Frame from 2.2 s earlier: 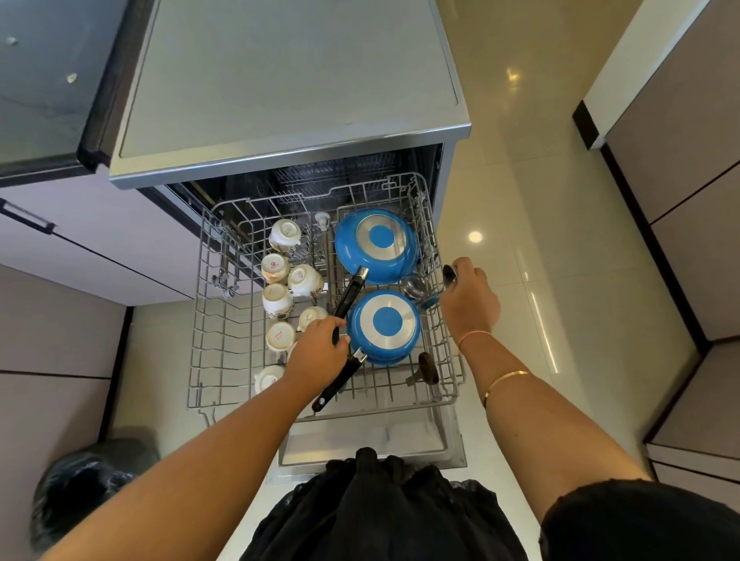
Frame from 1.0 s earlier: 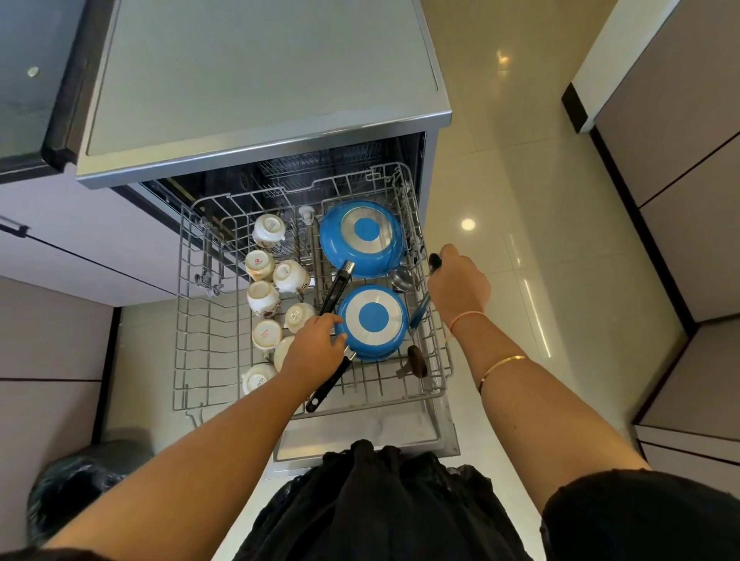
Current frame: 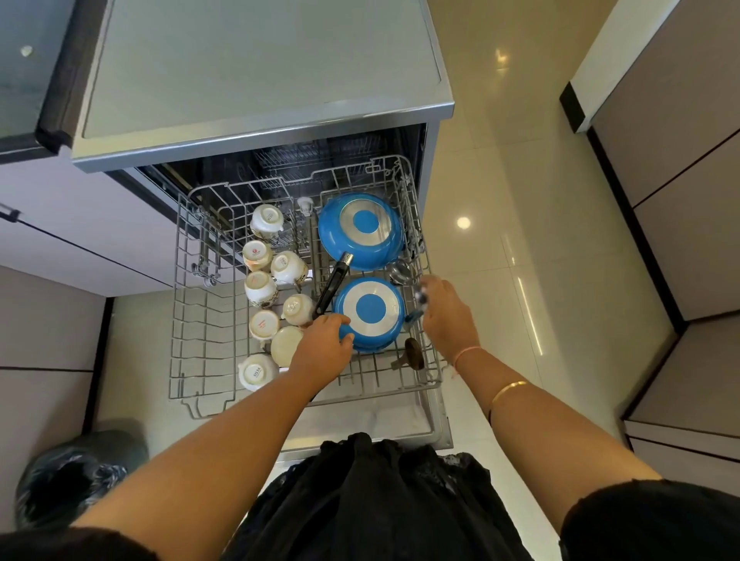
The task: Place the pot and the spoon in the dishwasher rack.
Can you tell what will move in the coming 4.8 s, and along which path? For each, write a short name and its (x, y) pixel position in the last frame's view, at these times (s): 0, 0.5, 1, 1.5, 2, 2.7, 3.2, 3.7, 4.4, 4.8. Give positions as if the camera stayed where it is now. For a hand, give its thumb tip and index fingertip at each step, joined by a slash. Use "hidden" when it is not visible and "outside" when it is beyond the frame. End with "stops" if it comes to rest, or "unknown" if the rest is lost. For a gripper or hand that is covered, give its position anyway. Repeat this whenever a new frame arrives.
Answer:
black-handled metal spoon: (417, 309) (410, 313) (408, 318) (406, 322) (403, 326) (403, 326) (403, 326) (403, 326) hidden hidden
small blue pot with black handle: (369, 312) (371, 315) (374, 314) (378, 308) (361, 142) stops
upper dishwasher rack: (303, 286) (303, 286) (303, 286) (303, 286) (303, 286) (317, 281) (313, 254) (307, 197) (302, 139) (301, 141)
left hand: (349, 331)/(346, 316) (333, 331)/(331, 316) (338, 332)/(335, 317) (310, 342)/(311, 323) (213, 410)/(219, 388) (278, 408)/(289, 397) (274, 372)/(276, 372) (273, 291)/(279, 287) (278, 196)/(272, 194) (275, 196)/(270, 180)
right hand: (429, 306)/(419, 284) (416, 318)/(418, 303) (408, 327)/(406, 328) (383, 330)/(381, 314) (294, 377)/(303, 369) (302, 407)/(313, 411) (306, 356)/(312, 358) (302, 285)/(306, 292) (286, 192)/(296, 191) (291, 196)/(298, 184)

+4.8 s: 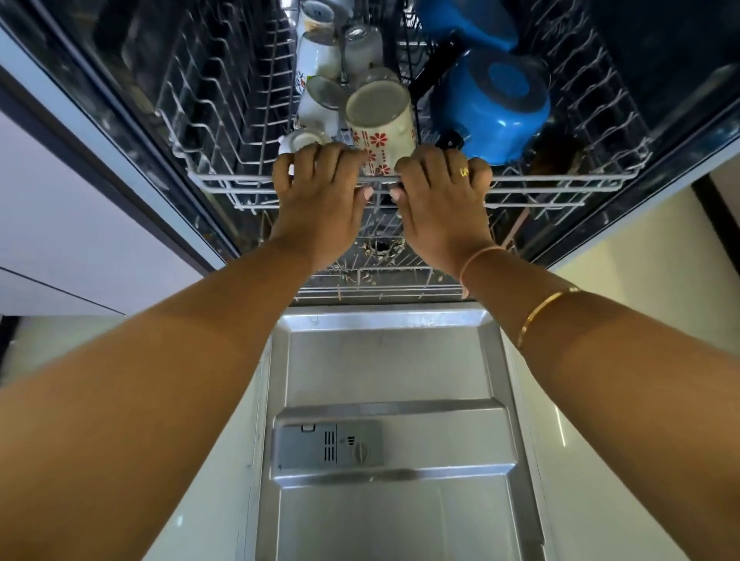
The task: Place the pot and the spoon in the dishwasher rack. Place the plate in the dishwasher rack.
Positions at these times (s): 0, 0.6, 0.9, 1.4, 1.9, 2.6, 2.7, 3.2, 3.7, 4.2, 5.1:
upper dishwasher rack: (399, 98) (413, 160) stops
lower dishwasher rack: (376, 257) (376, 257) (387, 256) (393, 311) (399, 420) (398, 414) (402, 422) stops
left hand: (365, 188)/(354, 153) (372, 291)/(378, 246) (379, 308)/(382, 265) (384, 412)/(389, 366) outside outside outside outside unknown
right hand: (401, 192)/(408, 170) (411, 287)/(401, 244) (401, 309)/(402, 265) (416, 416)/(410, 368) outside outside outside outside unknown

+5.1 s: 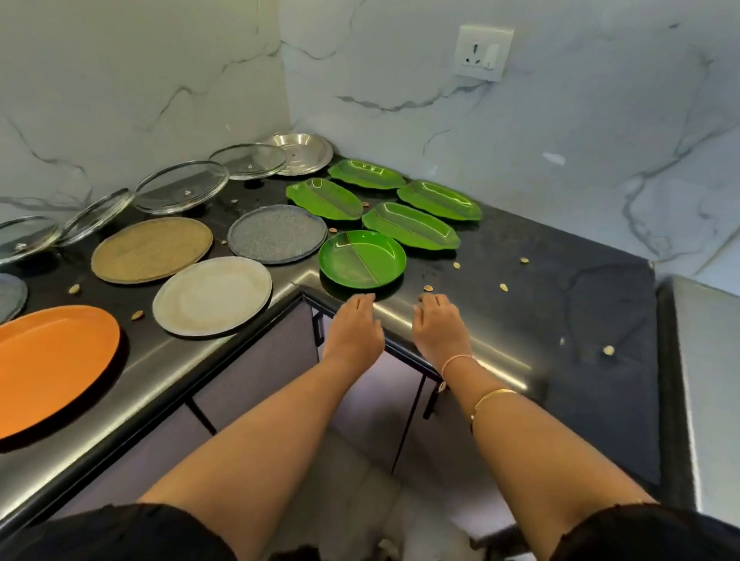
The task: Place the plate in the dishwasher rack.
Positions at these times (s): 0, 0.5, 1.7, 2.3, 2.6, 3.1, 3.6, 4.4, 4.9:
round green plate: (362, 259) (362, 258) (382, 277) (415, 358) (444, 530) outside hidden outside outside
round white plate: (213, 296) (213, 296) (251, 285) (329, 351) (314, 504) outside hidden outside outside
left hand: (377, 317)/(371, 292) (301, 289)/(283, 260) (294, 270)/(292, 257) (331, 328)/(303, 326) (322, 457)/(301, 457) outside unknown
right hand: (418, 307)/(422, 305) (389, 265)/(405, 266) (414, 292)/(422, 286) (441, 385)/(442, 371) outside/(477, 560) outside unknown

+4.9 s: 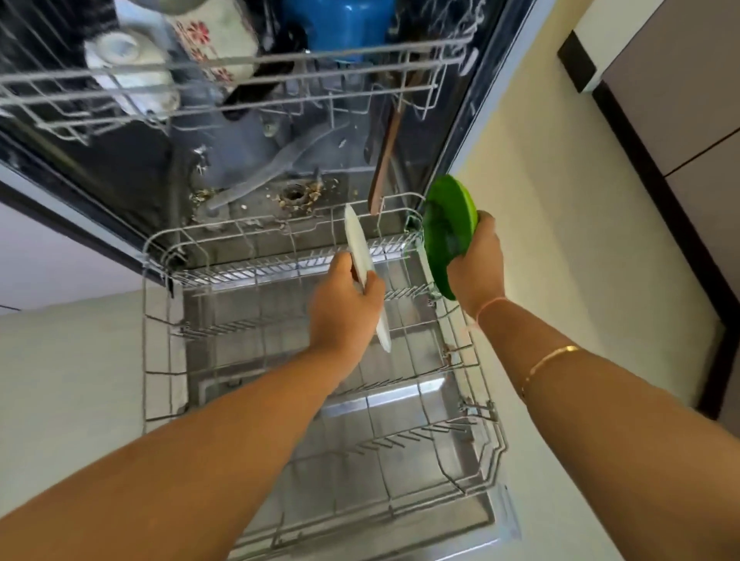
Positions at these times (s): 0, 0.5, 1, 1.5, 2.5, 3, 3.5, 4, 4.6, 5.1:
round green plate: (449, 235) (435, 231) (419, 239) (429, 226) (429, 252) (448, 243) stops
round white plate: (367, 275) (377, 253) (378, 248) (379, 242) (376, 252) (418, 244) (435, 233) (418, 249) (419, 252) (412, 250)
left hand: (373, 268)/(365, 273) (386, 251)/(380, 262) (389, 245)/(379, 252) (388, 243)/(379, 250) (383, 253)/(371, 260) (436, 282)/(422, 276) (409, 296)/(397, 269) (392, 300)/(384, 275) (371, 314)/(359, 284) (162, 478)/(133, 369)
right hand: (458, 256)/(467, 215) (438, 249)/(451, 214) (431, 264)/(438, 224) (454, 239)/(449, 217) (446, 263)/(471, 250) (403, 225)/(410, 240) (451, 218)/(449, 214) (428, 244)/(434, 238) (441, 263)/(442, 232) (346, 365)/(336, 249)

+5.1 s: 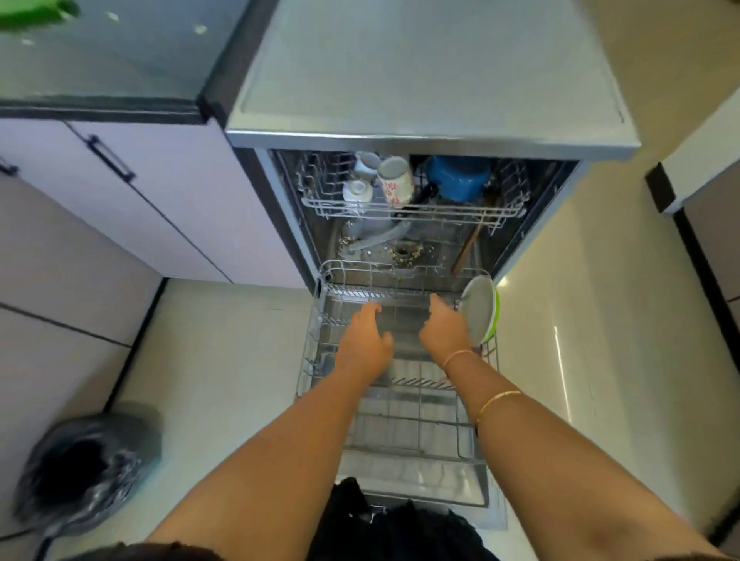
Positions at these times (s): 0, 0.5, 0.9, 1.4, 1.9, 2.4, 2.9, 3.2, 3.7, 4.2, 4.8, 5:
tan speckled plate: hidden outside outside outside outside outside outside outside outside outside (152, 237) (245, 268)
grey speckled plate: hidden outside outside outside outside outside outside outside outside outside (298, 271) (377, 296)
left hand: (387, 332)/(380, 309) (220, 334)/(206, 305) outside outside outside outside outside outside outside outside (153, 247)/(149, 258) (247, 269)/(235, 283)
right hand: (431, 327)/(435, 292) (242, 315)/(221, 286) outside outside outside outside outside outside outside outside (308, 300)/(337, 276) (387, 325)/(415, 297)

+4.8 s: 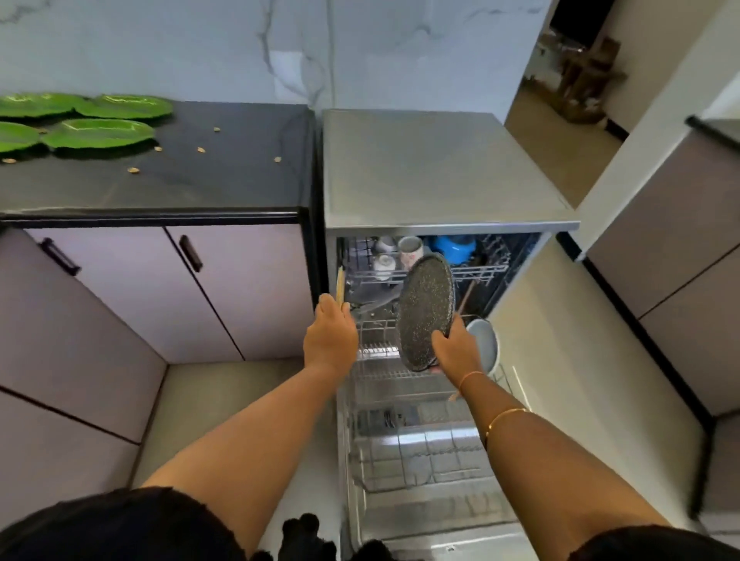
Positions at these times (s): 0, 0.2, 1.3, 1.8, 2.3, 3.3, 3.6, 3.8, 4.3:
tan speckled plate: (341, 298) (411, 311) (453, 340) (459, 340) (458, 337) (457, 338) (457, 339) (457, 338) (464, 337)
grey speckled plate: (425, 312) (479, 322) (479, 328) (479, 331) (476, 331) (475, 342) (478, 342) (478, 343) (483, 336)
left hand: (346, 304)/(335, 313) (411, 311)/(401, 322) (450, 332)/(451, 336) (459, 332)/(456, 333) (458, 329)/(454, 330) (457, 330)/(454, 331) (457, 331)/(453, 333) (457, 330)/(453, 332) (465, 332)/(461, 332)
right hand: (436, 331)/(444, 314) (490, 340)/(495, 321) (484, 346)/(487, 340) (482, 345)/(484, 340) (480, 336)/(485, 326) (485, 349)/(486, 344) (487, 352)/(493, 345) (491, 351)/(496, 346) (472, 325)/(467, 340)

